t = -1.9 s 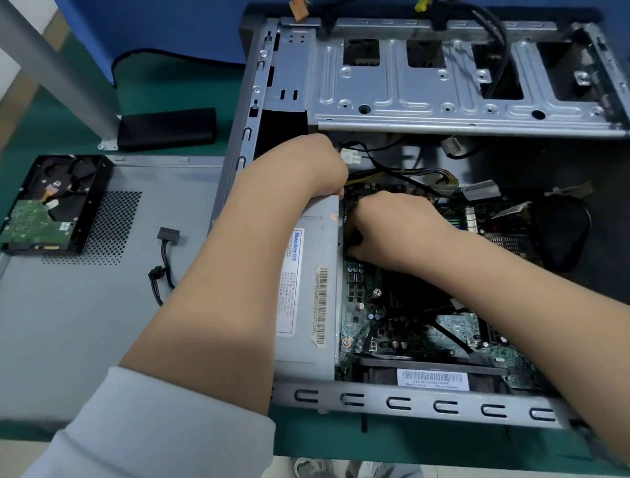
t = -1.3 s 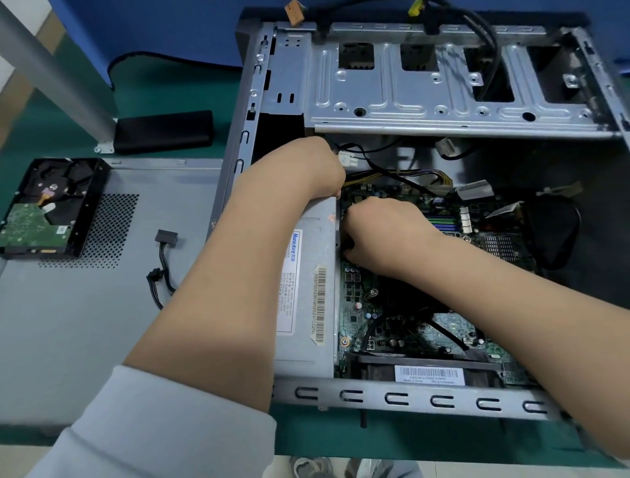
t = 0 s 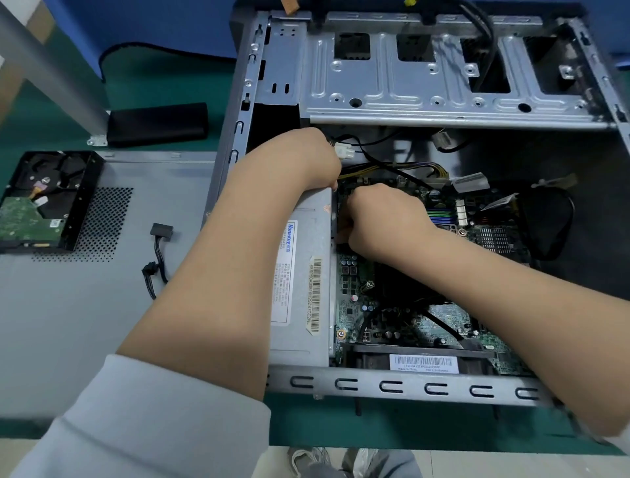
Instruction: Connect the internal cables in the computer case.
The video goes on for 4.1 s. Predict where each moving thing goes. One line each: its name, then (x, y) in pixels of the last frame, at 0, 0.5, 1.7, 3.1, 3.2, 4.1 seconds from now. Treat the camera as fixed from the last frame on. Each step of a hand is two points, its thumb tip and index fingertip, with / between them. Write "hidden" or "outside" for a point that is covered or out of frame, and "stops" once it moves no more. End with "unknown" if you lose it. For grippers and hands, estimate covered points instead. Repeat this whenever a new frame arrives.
yellow and black power cable with white plug: (343, 150) (344, 151) (379, 186) (406, 190) stops
thin fan cable with small white plug: (449, 292) (449, 292) (449, 292) (465, 280) (445, 262) (480, 293)
black sleeved fan cable with white tag: (443, 325) (443, 325) (443, 325) (444, 322) (435, 305) (382, 246)
right hand: (346, 225)/(349, 222) (339, 225)/(351, 221) (454, 262)/(451, 259) (447, 322)/(430, 295) (439, 296)/(432, 279) (485, 288)/(488, 289)

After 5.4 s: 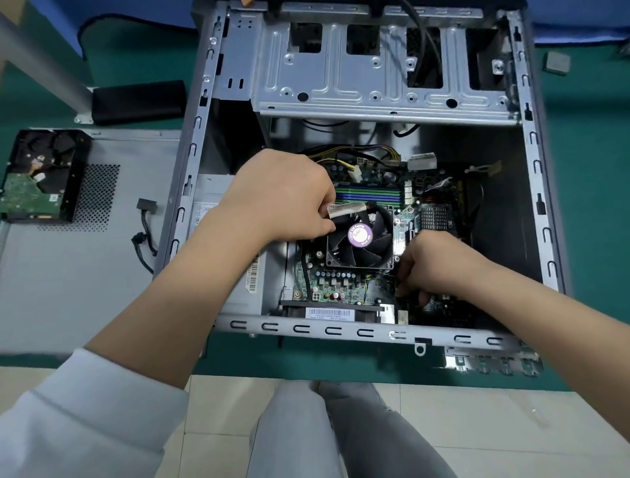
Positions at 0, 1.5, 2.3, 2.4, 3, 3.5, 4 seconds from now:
right hand: (407, 281)/(401, 290) (406, 280)/(397, 277) stops

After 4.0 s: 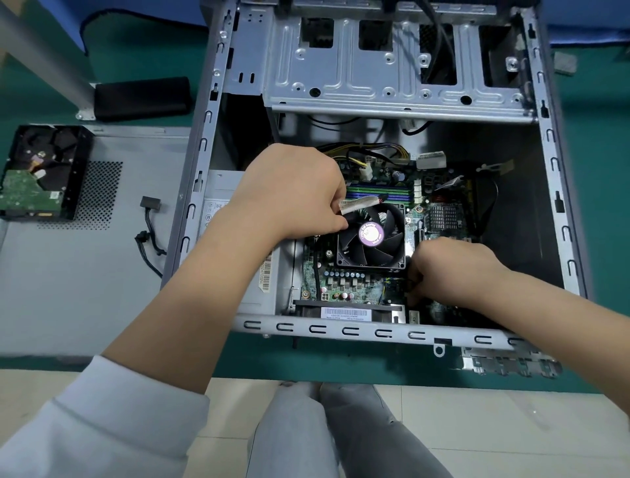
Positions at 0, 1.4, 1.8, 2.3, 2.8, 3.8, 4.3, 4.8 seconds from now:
black sleeved fan cable with white tag: (345, 207) (346, 211) (350, 220) (351, 228) (339, 233) (307, 262) (305, 254) (302, 246)
left hand: (351, 212)/(329, 206) (353, 219)/(330, 209) (358, 238)/(342, 213) (351, 224)/(347, 214) (327, 200)/(343, 210) (338, 171)/(336, 182) (332, 175)/(336, 184) (335, 167)/(342, 173)
right hand: (406, 287)/(408, 277) (406, 285)/(413, 276) (399, 251)/(407, 236) (368, 243)/(364, 236) (363, 257)/(353, 260) (333, 263)/(327, 272) (327, 284)/(340, 288) (305, 243)/(295, 241)

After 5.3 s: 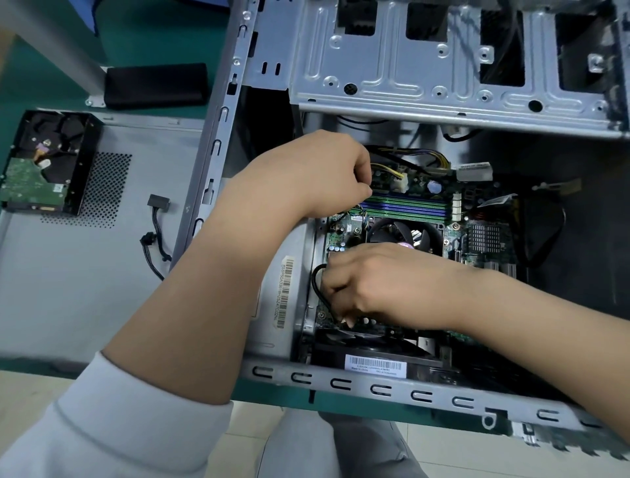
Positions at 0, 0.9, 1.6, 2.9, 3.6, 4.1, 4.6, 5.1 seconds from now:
right hand: (341, 304)/(348, 305) (354, 314)/(356, 316) (354, 307)/(353, 314) stops

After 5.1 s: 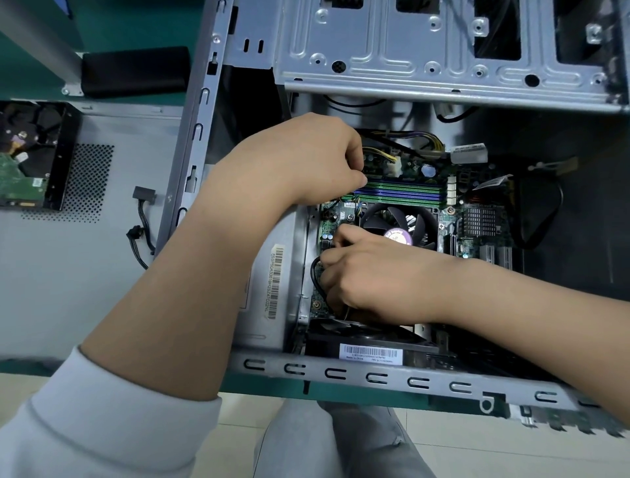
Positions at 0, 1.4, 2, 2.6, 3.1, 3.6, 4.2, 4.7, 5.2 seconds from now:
black sleeved fan cable with white tag: (314, 270) (315, 270) (316, 271) (315, 283) (314, 270) (313, 271) stops
right hand: (345, 295)/(351, 303) (344, 296)/(351, 302) (353, 301)/(360, 304) (352, 287)/(355, 295) (346, 295)/(354, 284) (350, 293)/(348, 290) stops

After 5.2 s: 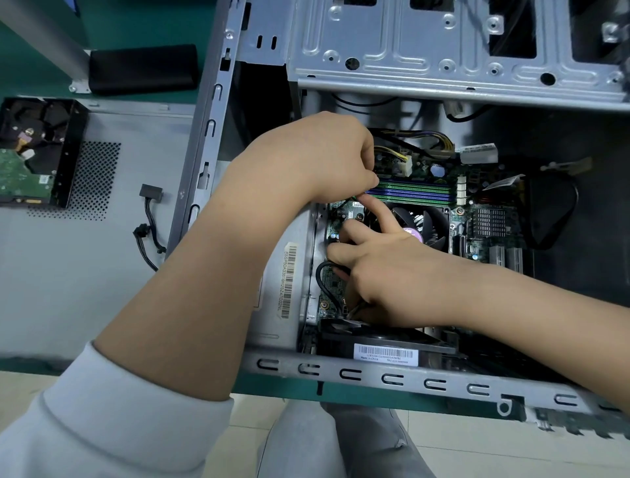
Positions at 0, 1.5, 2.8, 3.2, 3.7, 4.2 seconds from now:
left hand: (378, 172)/(375, 170) (375, 171)/(374, 170) (374, 172)/(373, 171) (373, 171)/(376, 171) (365, 166)/(380, 167) (367, 154)/(374, 136)
right hand: (358, 291)/(357, 292) (363, 291)/(360, 294) (358, 296)/(370, 293) (357, 293)/(364, 293) (355, 294)/(356, 294) (413, 183)/(429, 176)

